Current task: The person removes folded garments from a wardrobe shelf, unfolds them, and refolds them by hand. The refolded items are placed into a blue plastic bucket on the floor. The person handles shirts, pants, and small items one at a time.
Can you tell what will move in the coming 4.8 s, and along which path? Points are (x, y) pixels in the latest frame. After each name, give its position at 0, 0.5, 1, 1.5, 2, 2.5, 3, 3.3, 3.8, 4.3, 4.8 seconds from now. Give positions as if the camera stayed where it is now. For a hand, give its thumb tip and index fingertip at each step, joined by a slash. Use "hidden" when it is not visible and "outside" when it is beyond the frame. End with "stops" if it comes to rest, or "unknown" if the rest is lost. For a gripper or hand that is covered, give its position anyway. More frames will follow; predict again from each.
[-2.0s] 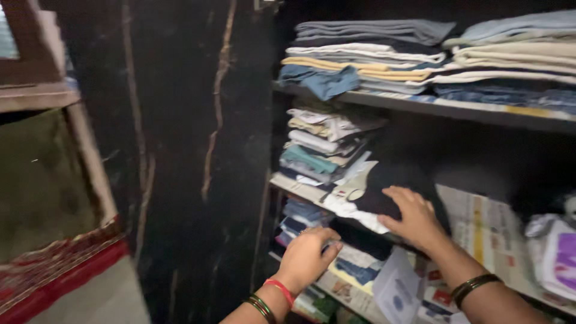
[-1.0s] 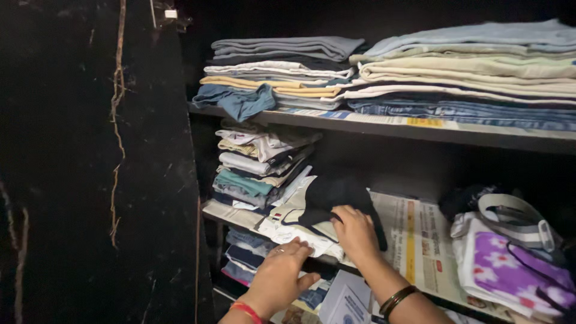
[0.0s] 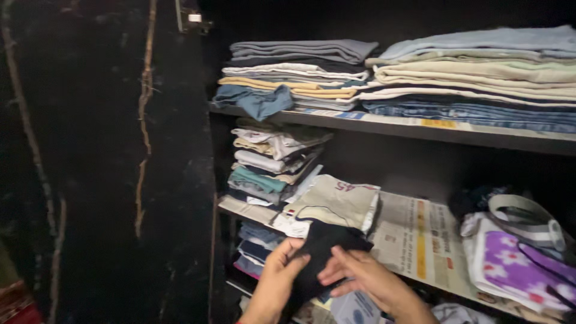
black folded garment: (326, 252) (266, 270) (228, 286) (214, 295) outside outside outside outside outside outside outside
left hand: (309, 257)/(312, 250) (280, 312)/(270, 295) (247, 305)/(217, 274) (214, 303)/(211, 280) (211, 305)/(206, 280) outside/(100, 314) outside outside outside outside outside
right hand: (337, 249)/(326, 267) (295, 241)/(278, 253) (241, 285)/(238, 271) (225, 289)/(222, 275) (208, 281)/(210, 281) outside/(147, 291) outside outside outside outside outside

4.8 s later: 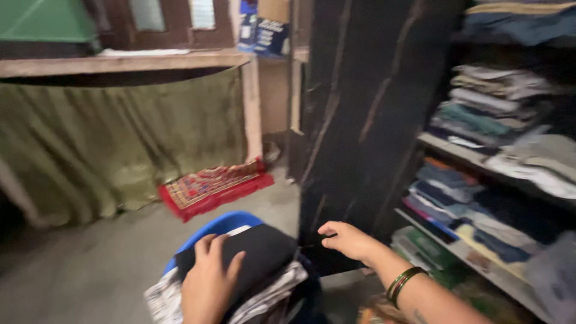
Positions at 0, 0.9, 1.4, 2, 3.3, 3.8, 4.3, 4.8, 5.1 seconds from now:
cream T-shirt with number 45: (544, 153) (544, 153) outside outside outside outside outside (565, 201) (549, 205)
left hand: (241, 255)/(224, 235) (531, 226)/(534, 212) outside outside outside outside/(574, 155) outside/(543, 171) (532, 217)/(494, 179) (517, 222)/(487, 183)
right hand: (325, 243)/(321, 234) outside outside outside outside outside outside outside outside

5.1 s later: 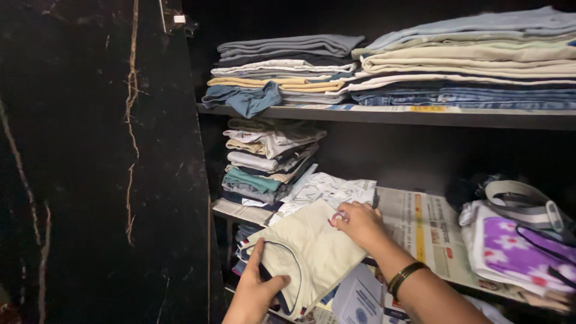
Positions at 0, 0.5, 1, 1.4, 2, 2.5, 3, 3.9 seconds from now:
cream T-shirt with number 45: (306, 252) (295, 258) outside outside outside outside outside outside
left hand: (286, 282)/(264, 244) (275, 295)/(253, 251) outside/(171, 311) outside outside outside outside outside
right hand: (333, 221)/(338, 211) (327, 220)/(334, 218) (260, 274)/(248, 270) outside outside outside outside (310, 263)/(306, 234)

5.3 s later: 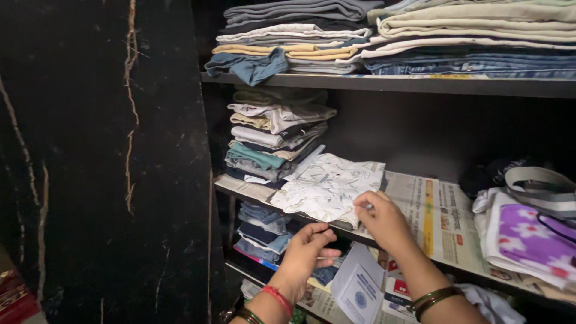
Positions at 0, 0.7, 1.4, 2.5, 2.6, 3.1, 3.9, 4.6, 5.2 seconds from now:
white patterned shirt: (331, 187) (332, 184) (329, 181) (308, 222) (300, 234) (284, 257) (236, 283) outside outside
left hand: (329, 234)/(329, 228) (322, 232)/(320, 208) (316, 223)/(316, 218) (275, 240)/(279, 237) (266, 256)/(264, 249) (246, 270)/(247, 253) (176, 317)/(178, 289) outside outside
right hand: (356, 210)/(356, 204) (338, 216)/(334, 193) (322, 206)/(323, 194) (282, 289)/(278, 263) (288, 255)/(282, 250) (326, 202)/(337, 197) (280, 226)/(291, 216) outside outside

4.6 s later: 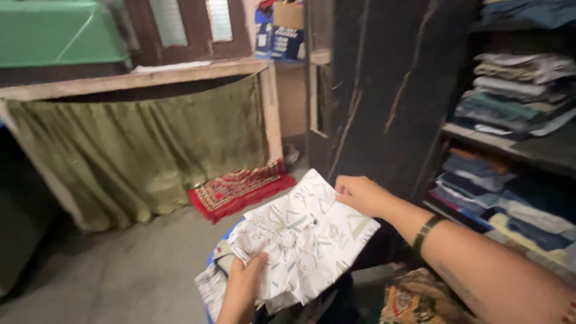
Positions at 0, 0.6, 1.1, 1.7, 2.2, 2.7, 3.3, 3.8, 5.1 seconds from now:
white patterned shirt: (301, 241) (264, 266) (264, 258) (264, 258) (264, 258) hidden hidden hidden hidden
dark olive folded pants: (540, 148) (540, 148) (540, 148) (540, 148) (540, 148) (540, 148) outside outside outside
left hand: (265, 258)/(260, 241) (237, 271)/(233, 267) (240, 277)/(216, 268) (354, 235)/(351, 229) (447, 229)/(446, 228) (498, 239)/(495, 236) (524, 173)/(520, 160) (506, 153)/(504, 151) (517, 159)/(510, 161)
right hand: (337, 199)/(341, 195) (344, 232)/(343, 220) (366, 239)/(365, 226) (437, 226)/(435, 214) outside outside outside outside outside

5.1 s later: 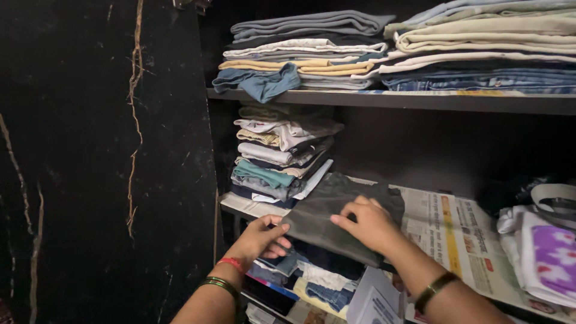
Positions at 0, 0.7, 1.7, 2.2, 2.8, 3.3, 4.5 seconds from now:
dark olive folded pants: (344, 216) (343, 212) (343, 212) (341, 228) (326, 242) (320, 254) (319, 251)
left hand: (286, 226)/(285, 225) (288, 220)/(286, 225) (323, 243)/(314, 226) (308, 246)/(311, 248) (318, 271)/(308, 245) (299, 281)/(294, 256) (303, 285)/(296, 260)
right hand: (334, 222)/(344, 220) (332, 212)/(342, 204) (332, 221)/(325, 214) (325, 236)/(317, 228) (369, 207)/(369, 198) (373, 212)/(390, 211) (369, 220)/(378, 223)

